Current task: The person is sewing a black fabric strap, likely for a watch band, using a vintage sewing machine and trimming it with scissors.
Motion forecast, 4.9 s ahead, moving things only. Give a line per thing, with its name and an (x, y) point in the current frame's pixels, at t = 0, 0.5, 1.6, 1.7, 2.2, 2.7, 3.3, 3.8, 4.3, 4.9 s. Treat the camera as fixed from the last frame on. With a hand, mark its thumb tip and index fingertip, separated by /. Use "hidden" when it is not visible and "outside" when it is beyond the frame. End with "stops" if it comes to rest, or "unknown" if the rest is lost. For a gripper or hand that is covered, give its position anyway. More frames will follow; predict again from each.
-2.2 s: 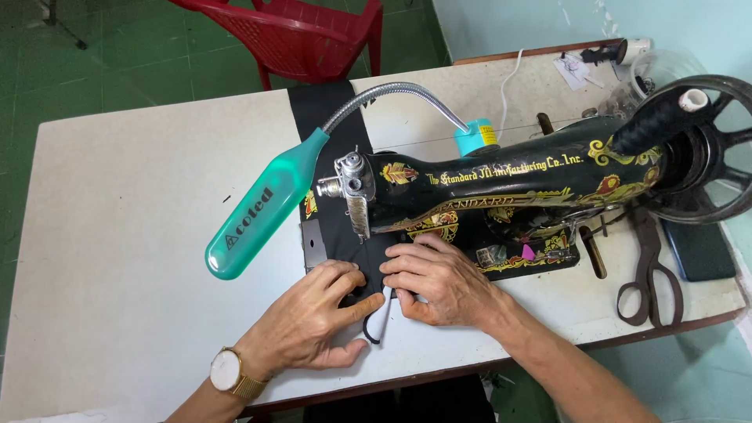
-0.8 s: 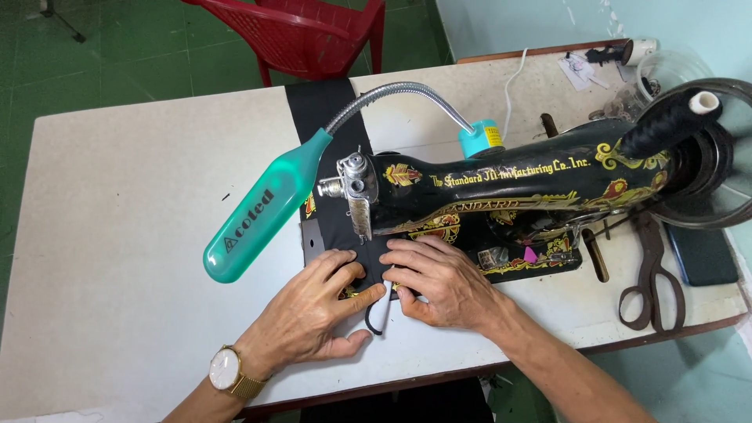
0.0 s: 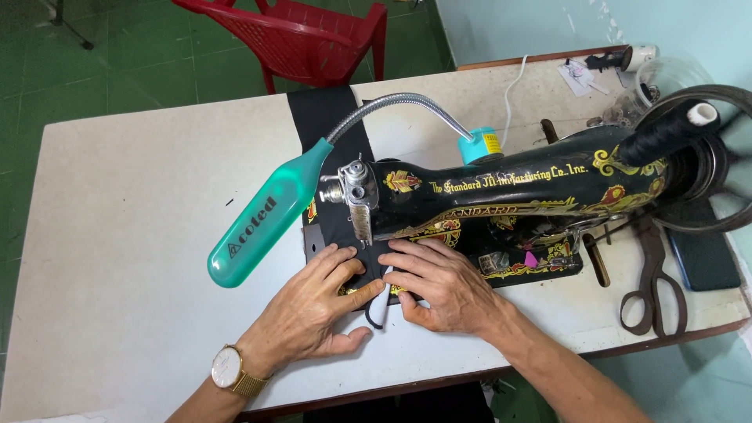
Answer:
black fabric strip with white interfacing: (338, 214) (337, 211) (336, 204) (337, 202) (335, 181) (336, 175) (337, 166) stops
left hand: (373, 330)/(382, 283) (373, 327)/(380, 280) (372, 322)/(378, 270) (371, 322)/(378, 270) (375, 322)/(379, 267) (376, 324)/(376, 265) (382, 325)/(378, 262) (379, 320)/(374, 258) (375, 312)/(373, 253) (374, 312)/(373, 255)
right hand: (404, 289)/(386, 278) (403, 294)/(382, 276) (401, 290)/(377, 270) (400, 291)/(378, 270) (400, 290)/(381, 268) (398, 288)/(381, 264) (397, 286)/(378, 259) (552, 258)/(530, 267) (580, 246)/(551, 263) (615, 245)/(580, 257)

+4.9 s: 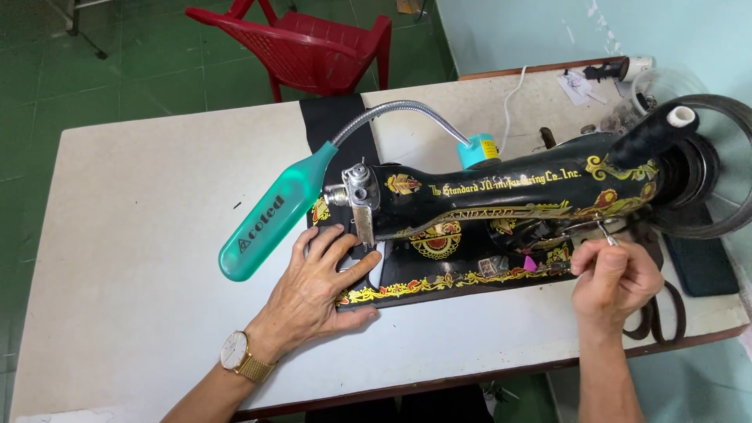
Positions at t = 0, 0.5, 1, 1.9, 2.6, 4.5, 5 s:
black fabric strip with white interfacing: (343, 168) (344, 162) (347, 163) (333, 154) (396, 139) (300, 307) outside
black fabric strip with white interfacing: hidden hidden hidden hidden hidden (243, 232) (308, 254)
large dark tailor's scissors: (659, 288) (659, 288) (659, 288) (659, 288) (659, 288) (648, 292) (549, 347)
left hand: (378, 312)/(377, 256) (378, 314)/(377, 259) (376, 307)/(376, 253) (378, 307)/(379, 248) (322, 259)/(333, 225) (242, 332)/(227, 287) (293, 365)/(300, 302)
right hand: (613, 247)/(580, 260) (586, 255)/(560, 262) (499, 261)/(515, 291) (400, 187)/(404, 149) (406, 164)/(428, 153) (640, 308)/(646, 269) unknown

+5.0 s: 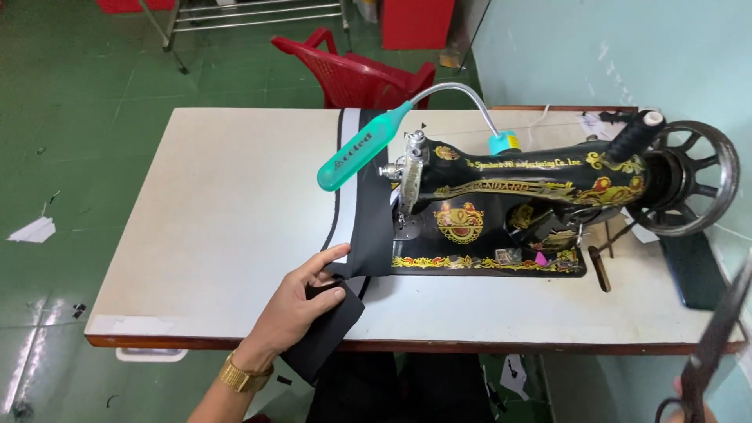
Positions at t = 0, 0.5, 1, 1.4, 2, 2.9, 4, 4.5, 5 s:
black fabric strip with white interfacing: (323, 331) (318, 330) (318, 326) (308, 163) stops
black fabric strip with white interfacing: (364, 206) (376, 209) (377, 207) (312, 217) (227, 164) (316, 279) (254, 294) (392, 310) (387, 325)
large dark tailor's scissors: (556, 334) (460, 370) (439, 345) (484, 376) (667, 328) (648, 283) stops
left hand: (340, 289)/(350, 245) (344, 303)/(363, 255) (342, 307)/(368, 263) (310, 171)/(318, 155) (217, 218)/(222, 199) (399, 412)/(402, 401) (296, 353)/(312, 339) (379, 306)/(396, 320) (382, 326)/(392, 304)

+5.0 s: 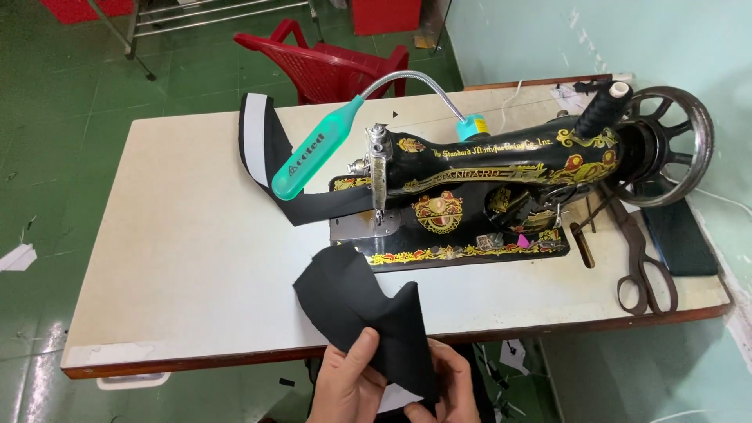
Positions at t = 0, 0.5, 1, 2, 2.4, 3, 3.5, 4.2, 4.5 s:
black fabric strip with white interfacing: (376, 323) (395, 319) (402, 326) (393, 327) (350, 332) (364, 332) (363, 314) stops
left hand: (370, 326)/(380, 302) (372, 296)/(388, 303) (396, 309)/(403, 318) (355, 275)/(342, 245) (320, 260)/(320, 273) (372, 244)/(364, 237) (373, 244)/(370, 233) (378, 260)/(376, 239) (380, 282)/(382, 241)
right hand: (411, 397)/(424, 349) (463, 378)/(458, 309) (412, 323)/(404, 306) (419, 325)/(409, 313) (379, 372)/(400, 379) outside (392, 250)/(382, 240) (394, 244)/(381, 231) (395, 242)/(381, 225)

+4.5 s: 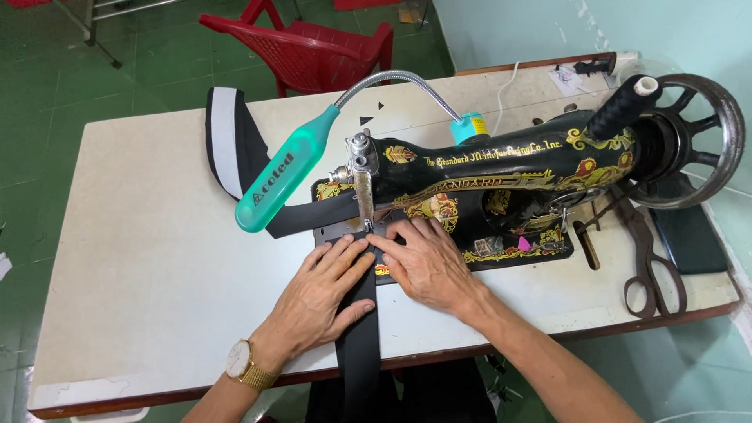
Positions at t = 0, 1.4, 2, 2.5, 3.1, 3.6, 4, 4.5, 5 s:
black fabric strip with white interfacing: (247, 176) (343, 127) (342, 127) (355, 121) (355, 114) stops
black fabric strip with white interfacing: (360, 338) (362, 325) stops
right hand: (387, 255)/(371, 237) (389, 213)/(396, 213) (389, 211)/(402, 220) (387, 197)/(388, 197) (385, 180)/(391, 197) (647, 213)/(615, 216) (741, 224)/(730, 224) (571, 223)/(547, 239) (583, 232)/(560, 245)

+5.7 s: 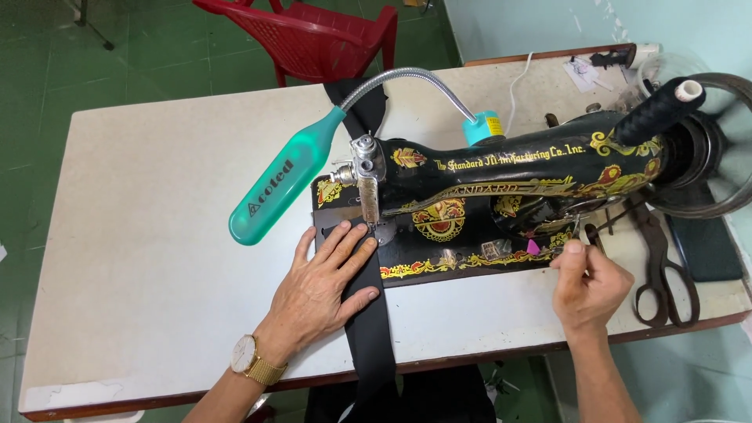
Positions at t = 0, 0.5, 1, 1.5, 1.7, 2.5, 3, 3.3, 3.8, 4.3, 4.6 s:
black fabric strip with white interfacing: (371, 329) (372, 329) (374, 333) (378, 334) (380, 324) (374, 313) (374, 307) (374, 305) (373, 303) stops
left hand: (376, 290)/(375, 240) (375, 289)/(375, 239) (351, 304)/(348, 262) (378, 334)/(380, 284) (388, 339)/(386, 291) (387, 324)/(383, 287) (386, 319)/(384, 283) (384, 318)/(383, 281) (383, 315)/(382, 277) (381, 310)/(381, 272) (381, 308)/(381, 270)
right hand: (571, 246)/(556, 271) (394, 344)/(375, 321) (395, 348)/(384, 338) (410, 364)/(398, 355) (413, 364)/(399, 356) (385, 193)/(393, 177) (365, 202)/(369, 149) (365, 200)/(368, 151) (372, 203)/(368, 152) stops

